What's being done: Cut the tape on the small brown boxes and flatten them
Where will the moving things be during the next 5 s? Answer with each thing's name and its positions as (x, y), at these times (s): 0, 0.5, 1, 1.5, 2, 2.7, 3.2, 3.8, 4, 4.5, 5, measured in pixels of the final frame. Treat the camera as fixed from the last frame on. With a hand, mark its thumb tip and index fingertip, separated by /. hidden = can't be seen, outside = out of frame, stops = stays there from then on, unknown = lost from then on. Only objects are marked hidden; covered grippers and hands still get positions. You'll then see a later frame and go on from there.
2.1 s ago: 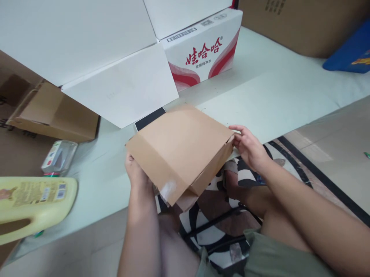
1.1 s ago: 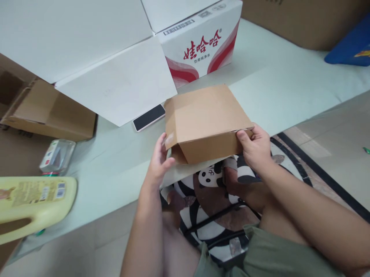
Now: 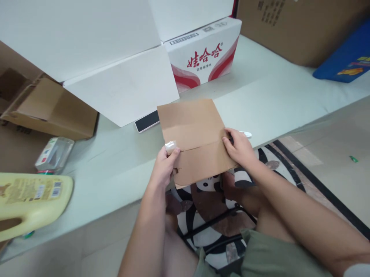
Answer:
small brown cardboard box: (195, 140) (178, 124) (319, 80) (245, 48) stops
small brown cardboard box: (53, 110) (53, 110) (53, 110) (53, 110) (53, 110) (74, 115) (166, 156) (183, 151) (189, 144) (195, 142) (195, 146)
left hand: (180, 147)/(176, 145) (150, 147)/(148, 147) (169, 150)/(171, 154) (161, 151)/(164, 155) (108, 172)/(113, 176) (92, 177)/(95, 182) (47, 196)/(64, 179) (115, 167)/(145, 154) (143, 158)/(156, 148) (163, 160)/(146, 136) (162, 160)/(148, 134)
right hand: (224, 138)/(223, 130) (213, 146)/(211, 146) (305, 115)/(309, 124) (257, 111)/(257, 108) (155, 141)/(154, 141) (60, 122)/(51, 117) (159, 152)/(154, 151) (209, 167)/(202, 146) (220, 153)/(218, 134) (227, 147)/(239, 111) unknown

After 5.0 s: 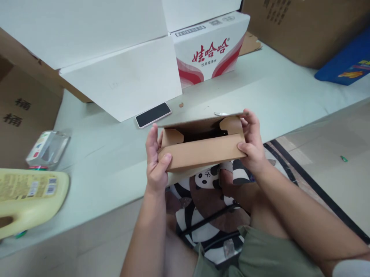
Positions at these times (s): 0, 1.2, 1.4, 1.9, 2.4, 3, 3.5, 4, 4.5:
small brown cardboard box: (200, 143) (199, 126) (193, 126) (195, 126) (197, 125) (198, 123) (195, 124) (180, 124) (181, 128)
white utility knife: (223, 114) (223, 114) (223, 114) (228, 124) (245, 137) (240, 160) (237, 171) (228, 128) (220, 123)
left hand: (170, 156)/(155, 128) (177, 148)/(181, 149) (179, 160)/(177, 139) (193, 160)/(190, 146) (199, 161)/(195, 146) (203, 161)/(198, 144) (200, 161)/(195, 146) (161, 149)/(155, 144) (152, 150)/(154, 146)

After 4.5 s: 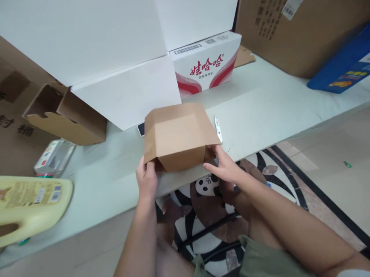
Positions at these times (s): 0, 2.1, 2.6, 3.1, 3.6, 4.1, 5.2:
small brown cardboard box: (180, 136) (326, 43) (254, 65) stops
small brown cardboard box: (66, 117) (66, 117) (66, 117) (66, 117) (69, 124) (161, 161) (196, 147)
left hand: (152, 157)/(154, 154) (134, 157)/(140, 152) (121, 164)/(126, 161) (96, 175)/(96, 175) (85, 183)/(86, 184) (93, 177)/(111, 162) (159, 144)/(151, 135)
right hand: (204, 162)/(201, 145) (312, 73)/(325, 76) (229, 123)/(231, 122) (88, 148)/(71, 142) (92, 135)/(89, 137) (198, 153)/(189, 154) (219, 162)/(243, 126)

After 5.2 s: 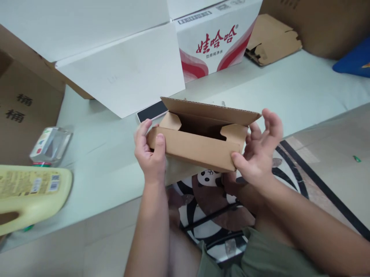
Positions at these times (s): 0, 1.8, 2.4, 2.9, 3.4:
small brown cardboard box: (202, 137) (208, 122) (193, 133) (193, 133) (200, 131)
white utility knife: hidden hidden (226, 119) (227, 125) (243, 143)
left hand: (161, 133)/(151, 122) (184, 139)/(189, 155) (178, 152)/(188, 136) (180, 153)/(188, 136) (192, 155)/(198, 136)
right hand: (230, 154)/(265, 112) (240, 144)/(234, 119) (221, 134)/(221, 123) (230, 130)/(226, 126) (254, 154)/(236, 149)

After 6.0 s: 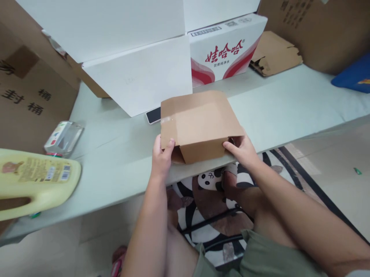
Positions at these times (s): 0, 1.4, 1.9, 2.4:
small brown cardboard box: (201, 125) (196, 147) (194, 140) (305, 99)
left hand: (173, 138)/(171, 134) (163, 140)/(159, 140) (152, 136)/(156, 136) (134, 146)/(140, 139)
right hand: (221, 141)/(225, 125) (247, 128)/(242, 132) (230, 135)/(227, 141) (312, 121)/(318, 125)

